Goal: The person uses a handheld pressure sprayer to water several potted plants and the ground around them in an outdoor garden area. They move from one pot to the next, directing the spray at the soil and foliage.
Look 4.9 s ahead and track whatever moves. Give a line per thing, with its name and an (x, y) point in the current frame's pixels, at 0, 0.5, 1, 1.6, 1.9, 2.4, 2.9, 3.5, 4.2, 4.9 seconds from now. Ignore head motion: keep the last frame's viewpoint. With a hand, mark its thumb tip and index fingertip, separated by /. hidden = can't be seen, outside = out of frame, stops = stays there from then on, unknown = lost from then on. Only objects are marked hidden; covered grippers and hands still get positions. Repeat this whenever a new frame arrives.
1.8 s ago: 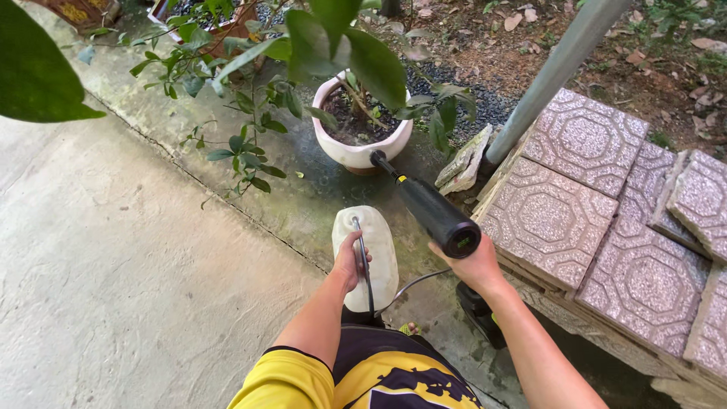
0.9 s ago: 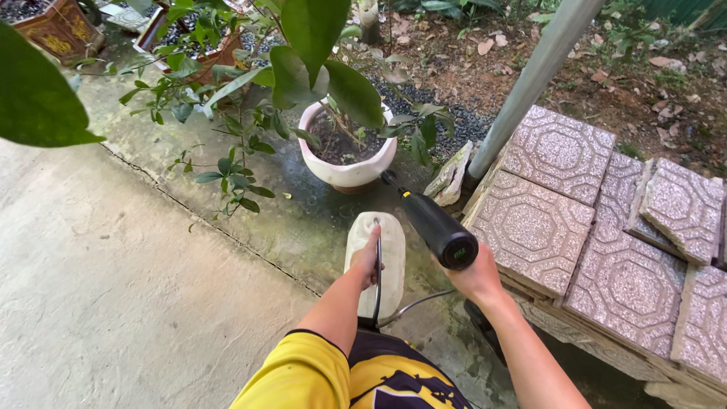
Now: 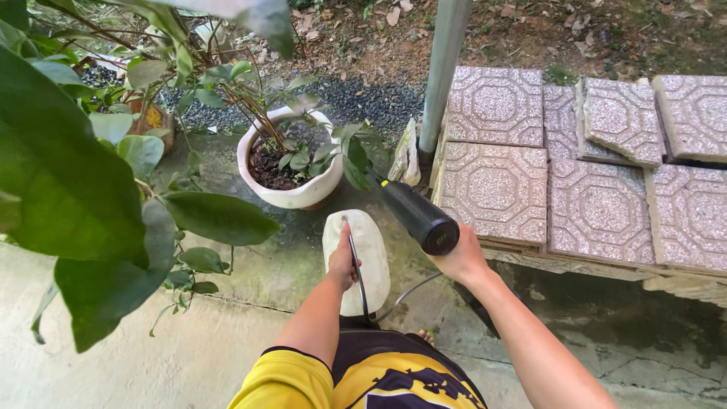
black cordless pressure sprayer: (418, 217) (377, 251) (392, 237) (401, 255) (384, 258) (345, 258) (343, 247) (393, 207) (404, 187) (404, 167)
white plastic water jug: (356, 261) (345, 285) (340, 317) (338, 314) (324, 316) (290, 313) (277, 302) (319, 274) (349, 262) (359, 243)
left hand: (345, 222)/(354, 252) (327, 246)/(343, 275) (319, 279)/(336, 306) (325, 271)/(332, 306) (317, 274)/(324, 301) (292, 271)/(297, 298) (290, 269)/(291, 284) (313, 239)/(315, 258) (336, 241)/(341, 251) (352, 229)/(351, 239)
right hand: (428, 247)/(436, 240) (406, 277)/(409, 268) (406, 270)/(411, 261) (406, 288)/(414, 270) (389, 291)/(396, 276) (347, 291)/(355, 276) (347, 283)/(359, 264) (396, 231)/(407, 220) (421, 211)/(426, 201) (421, 193)/(427, 186)

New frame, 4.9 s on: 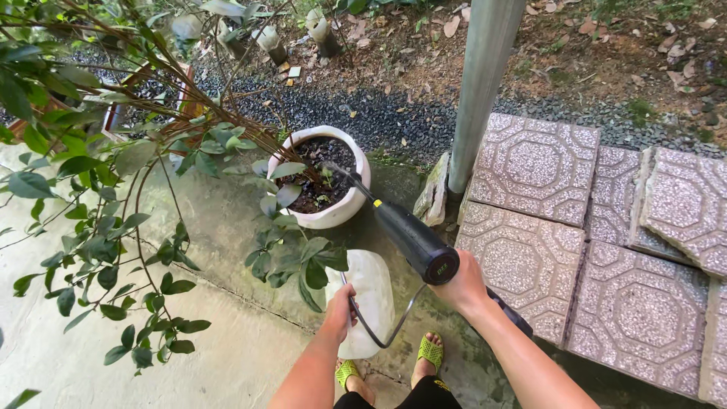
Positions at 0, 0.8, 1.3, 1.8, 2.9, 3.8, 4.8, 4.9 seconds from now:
black cordless pressure sprayer: (415, 241) (413, 236) (389, 255) (363, 281) (331, 291) (351, 356) outside outside
white plastic water jug: (360, 303) (361, 298) (335, 315) (313, 327) (271, 337) (293, 368) outside outside
left hand: (355, 287)/(354, 297) (356, 276)/(357, 291) (334, 295)/(339, 307) (313, 301)/(323, 314) (272, 305)/(282, 321) (304, 346)/(305, 353) outside outside
right hand: (428, 275)/(436, 267) (416, 264)/(428, 258) (394, 282)/(405, 270) (370, 303)/(373, 288) (329, 325)/(344, 305) (351, 395)/(364, 375) outside outside

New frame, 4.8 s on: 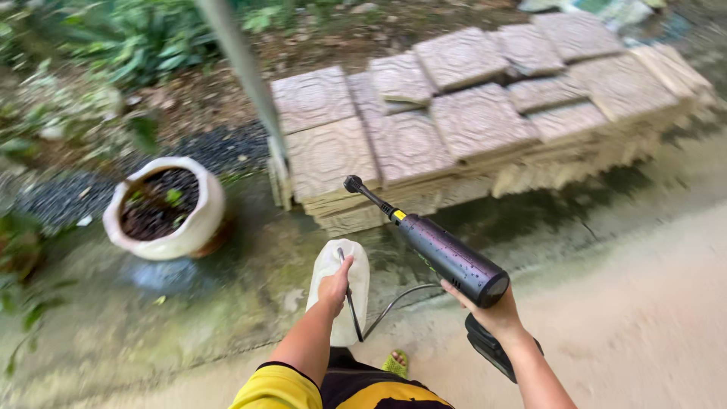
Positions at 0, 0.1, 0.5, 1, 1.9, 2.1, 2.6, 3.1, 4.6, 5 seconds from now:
black cordless pressure sprayer: (450, 259) (487, 270) (658, 322) outside (586, 174) (468, 182) (317, 200) (252, 162) (205, 186) (205, 180)
white plastic water jug: (338, 291) (372, 284) (513, 271) (644, 244) (501, 224) (414, 243) (280, 293) (251, 258) (176, 265) (167, 260)
left hand: (350, 255)/(348, 284) (385, 254)/(379, 284) (539, 257)/(510, 277) (656, 233)/(619, 245) (495, 200)/(500, 230) (405, 216)/(417, 244) (274, 276)/(297, 300) (230, 249)/(255, 262) (162, 242)/(183, 262) (155, 237)/(177, 258)
right hand: (445, 287)/(454, 282) (479, 297)/(488, 295) (630, 338)/(637, 344) outside (600, 198)/(597, 188) (487, 203)/(484, 193) (341, 217)/(342, 204) (269, 176)/(267, 171) (214, 200)/(215, 191) (216, 194)/(215, 180)

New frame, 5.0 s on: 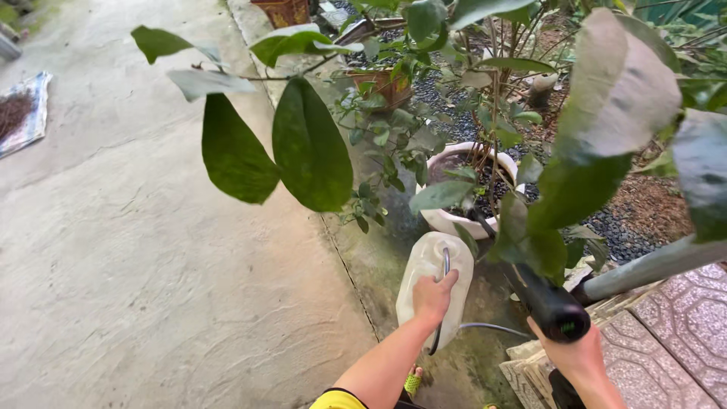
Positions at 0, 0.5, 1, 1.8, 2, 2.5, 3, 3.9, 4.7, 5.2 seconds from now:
black cordless pressure sprayer: (545, 300) (589, 317) (590, 309) (605, 316) (626, 322) (615, 328) (618, 342) outside outside hidden
white plastic water jug: (435, 289) (479, 305) (485, 302) (483, 308) (491, 309) (510, 322) (504, 334) (479, 378) outside outside
left hand: (455, 272)/(440, 293) (496, 283)/(482, 308) (498, 280)/(486, 306) (488, 282)/(478, 308) (498, 285)/(485, 311) (509, 293)/(502, 317) (505, 307)/(498, 331) (497, 357)/(478, 376) outside outside
right hand: (533, 322)/(551, 309) (580, 343)/(594, 326) (586, 340)/(595, 329) (599, 348)/(611, 337) (619, 356)/(630, 353) (626, 374)/(631, 367) (629, 384)/(631, 373) outside outside unknown

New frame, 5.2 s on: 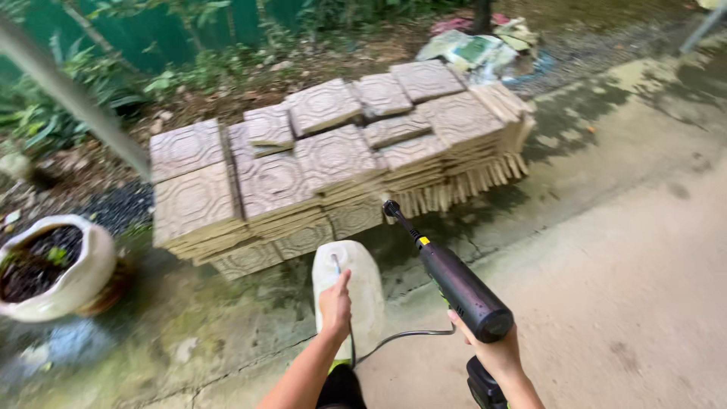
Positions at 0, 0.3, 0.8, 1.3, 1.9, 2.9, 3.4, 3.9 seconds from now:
black cordless pressure sprayer: (465, 290) (590, 300) outside outside (647, 30) outside outside outside
white plastic water jug: (348, 299) (471, 280) (605, 213) (646, 120) (583, 49) outside outside (388, 3)
left hand: (347, 275)/(345, 297) (478, 255)/(470, 275) (622, 197)/(610, 214) (653, 103)/(646, 117) (583, 36)/(586, 48) outside outside outside/(388, 5)
right hand: (452, 318)/(462, 321) (569, 321)/(575, 319) (705, 276)/(717, 277) (720, 151)/(724, 153) (645, 39)/(648, 42) outside outside outside

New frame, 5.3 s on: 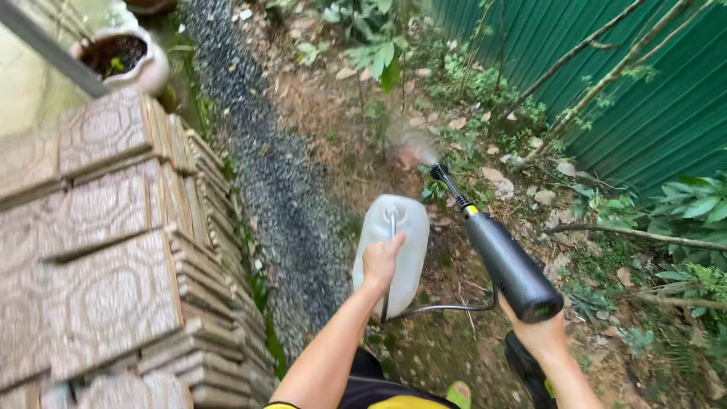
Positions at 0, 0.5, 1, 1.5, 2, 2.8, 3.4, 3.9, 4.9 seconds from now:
black cordless pressure sprayer: (512, 265) (455, 255) (476, 309) (498, 408) (484, 386) (387, 248) (340, 148) (323, 82) outside
white plastic water jug: (391, 254) (354, 231) (373, 259) (416, 317) (386, 318) (295, 217) (273, 155) (256, 99) (203, 13)
left hand: (403, 233)/(395, 250) (367, 213)/(360, 236) (384, 239)/(376, 263) (425, 293)/(411, 310) (396, 292)/(382, 312) (308, 195)/(302, 216) (282, 134)/(281, 156) (262, 81)/(261, 103) outside/(205, 10)
right hand: (498, 297)/(515, 280) (443, 288)/(460, 277) (466, 346)/(482, 336) outside outside (378, 275)/(393, 269) (338, 173)/(348, 169) (319, 99)/(331, 98) (243, 4)/(250, 4)

